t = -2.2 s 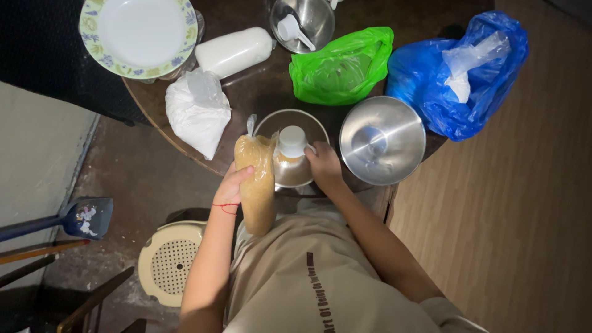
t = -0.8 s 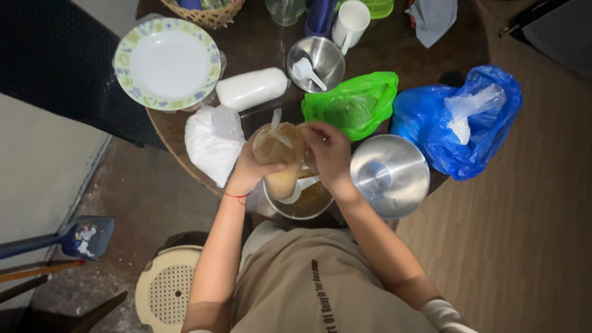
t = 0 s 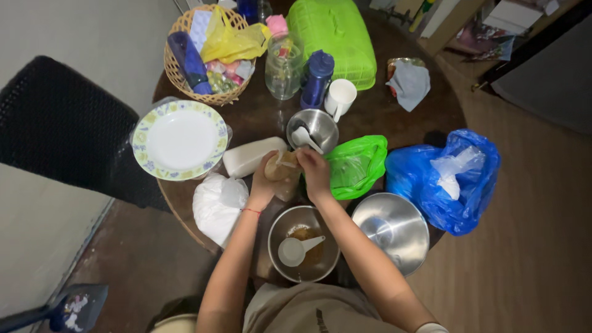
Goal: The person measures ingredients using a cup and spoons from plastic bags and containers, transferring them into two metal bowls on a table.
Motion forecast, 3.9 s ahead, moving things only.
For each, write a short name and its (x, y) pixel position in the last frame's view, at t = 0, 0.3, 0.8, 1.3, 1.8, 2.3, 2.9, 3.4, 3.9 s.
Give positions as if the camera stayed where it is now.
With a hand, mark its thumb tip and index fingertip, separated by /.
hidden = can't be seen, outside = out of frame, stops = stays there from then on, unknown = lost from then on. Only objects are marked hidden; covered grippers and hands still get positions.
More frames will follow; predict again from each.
clear bag of brown sugar: (283, 172) (288, 173) (291, 175) (289, 179) (286, 195) (295, 236) (282, 249) (274, 254) (319, 259)
white plastic measuring cup: (292, 252) (292, 252) (292, 252) (292, 252) (292, 252) (292, 252) (287, 260) (295, 244) (354, 223)
left hand: (289, 182)/(277, 153) (291, 181)/(281, 152) (283, 169)/(285, 165) (280, 167)/(278, 165) (280, 175)/(278, 174) (276, 220)/(277, 221) (260, 244)/(267, 241) (257, 239)/(253, 238) (305, 243)/(301, 242)
right hand: (300, 154)/(296, 153) (305, 158)/(302, 155) (304, 151)/(302, 154) (297, 157)/(299, 157) (301, 169)/(301, 166) (312, 219)/(309, 215) (299, 251)/(301, 239) (308, 259)/(310, 253) (374, 226)/(372, 226)

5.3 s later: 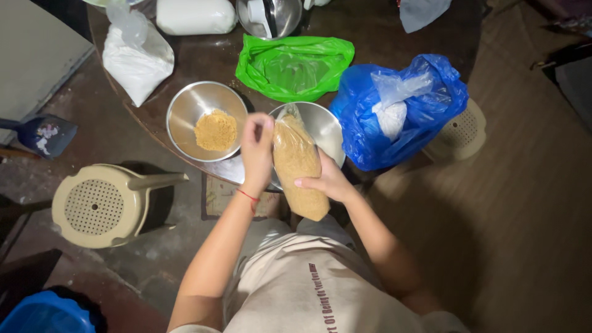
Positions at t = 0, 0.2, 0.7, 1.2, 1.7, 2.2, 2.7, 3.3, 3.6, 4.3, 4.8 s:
clear bag of brown sugar: (299, 165) (298, 179) (290, 189) (287, 194) (288, 195) (291, 196) (287, 196) (287, 196) (287, 194) (286, 196) (292, 197)
left hand: (271, 123)/(272, 124) (268, 147)/(278, 141) (283, 145)/(297, 156) (280, 162)/(284, 165) (279, 165)/(276, 157) (291, 157)/(277, 157) (278, 158)/(278, 153) (282, 157)/(280, 155) (280, 159)/(278, 150) (281, 157)/(276, 153) (291, 159)/(284, 157)
right hand: (297, 184)/(298, 143) (293, 187)/(294, 157) (294, 169)/(284, 172) (304, 162)/(295, 176) (297, 162)/(290, 164) (298, 162)/(291, 170) (296, 161)/(284, 166) (301, 162)/(292, 169) (294, 160)/(282, 165) (300, 162)/(289, 167) (300, 160)/(294, 164)

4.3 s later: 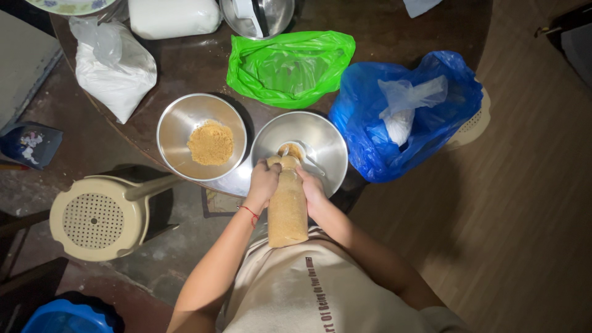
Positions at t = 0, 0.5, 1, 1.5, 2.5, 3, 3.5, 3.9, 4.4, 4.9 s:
clear bag of brown sugar: (287, 203) (292, 205) (308, 211) (303, 209) (302, 211) (301, 213) (301, 212) (304, 211) (303, 208) (305, 203)
left hand: (278, 163)/(272, 158) (289, 166)/(282, 164) (285, 178)/(283, 172) (286, 179)/(281, 166) (289, 178)/(285, 168) (288, 180)/(283, 172) (290, 185)/(283, 165) (291, 178)/(283, 161) (289, 174)/(281, 154) (310, 195)/(291, 159)
right hand: (299, 166)/(287, 172) (299, 164)/(293, 168) (303, 176)/(299, 176) (306, 171)/(297, 173) (306, 175)/(302, 173) (299, 173)/(292, 178) (309, 171)/(302, 171) (314, 162)/(309, 156) (312, 147)/(300, 151) (326, 142)/(311, 142)

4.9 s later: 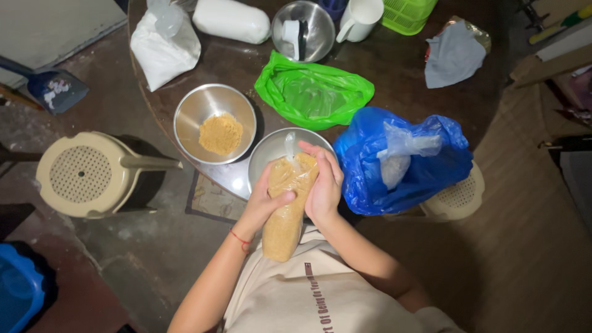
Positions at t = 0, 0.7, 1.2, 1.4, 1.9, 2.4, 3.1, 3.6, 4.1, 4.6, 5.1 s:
clear bag of brown sugar: (288, 203) (281, 169) (261, 158) (258, 160) (253, 160) (254, 158) (262, 209) (265, 206) (266, 209) (266, 211) (262, 210)
left hand: (295, 196)/(288, 161) (294, 186)/(260, 139) (277, 175)/(230, 135) (276, 172)/(229, 140) (269, 170)/(224, 140) (270, 168)/(229, 136) (280, 193)/(268, 165) (281, 185)/(272, 176) (286, 195)/(270, 168) (286, 196)/(269, 171) (280, 194)/(262, 171)
right hand: (323, 154)/(310, 150) (332, 154)/(321, 130) (293, 187)/(304, 181) (298, 184)/(304, 174) (300, 184)/(302, 173) (298, 186)/(307, 171) (288, 179)/(276, 179) (288, 180)/(280, 180) (282, 177)/(270, 177) (282, 179)/(270, 181) (275, 178)/(269, 177)

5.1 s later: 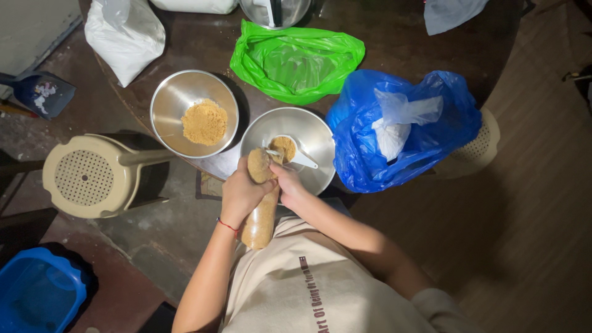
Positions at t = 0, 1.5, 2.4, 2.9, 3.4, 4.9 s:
clear bag of brown sugar: (261, 198) (240, 159) (242, 150) (244, 149) (248, 139) (280, 149)
white plastic measuring cup: (283, 149) (297, 132) (297, 128) (295, 128) (272, 140) (272, 140)
left hand: (275, 182)/(253, 159) (242, 167)/(227, 123) (245, 157)/(230, 108) (242, 160)/(237, 108) (248, 153)/(246, 103) (267, 130)/(266, 124)
right hand: (272, 162)/(266, 161) (306, 153)/(314, 142) (315, 151)/(310, 141) (315, 141)/(309, 138) (295, 131)/(294, 119) (308, 127)/(306, 127)

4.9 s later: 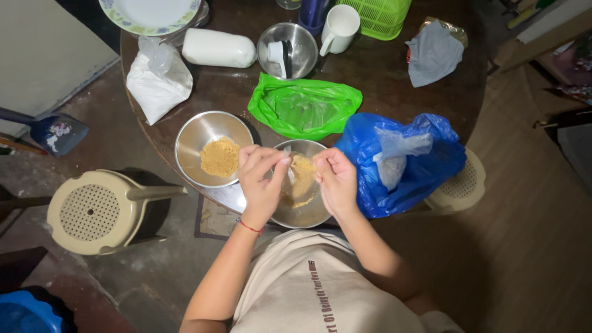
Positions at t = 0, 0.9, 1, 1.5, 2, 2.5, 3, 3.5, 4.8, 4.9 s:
clear bag of brown sugar: (296, 178) (297, 167) (296, 167) (297, 162) (293, 164) (303, 115) (298, 108) stops
left hand: (287, 160)/(286, 155) (286, 150)/(288, 146) (286, 149)/(286, 145) (288, 145)/(291, 142) (292, 143)/(295, 139) (308, 85)/(311, 81) (301, 93)/(302, 88) (300, 97)/(299, 89) (287, 92)/(290, 80) (283, 94)/(288, 82)
right hand: (319, 160)/(318, 160) (314, 159)/(315, 158) (315, 159)/(315, 159) (303, 170)/(318, 149) (293, 158)/(301, 145) (314, 99)/(316, 93) (307, 103)/(307, 98) (307, 101)/(302, 104) (321, 103)/(325, 89) (329, 102)/(329, 89)

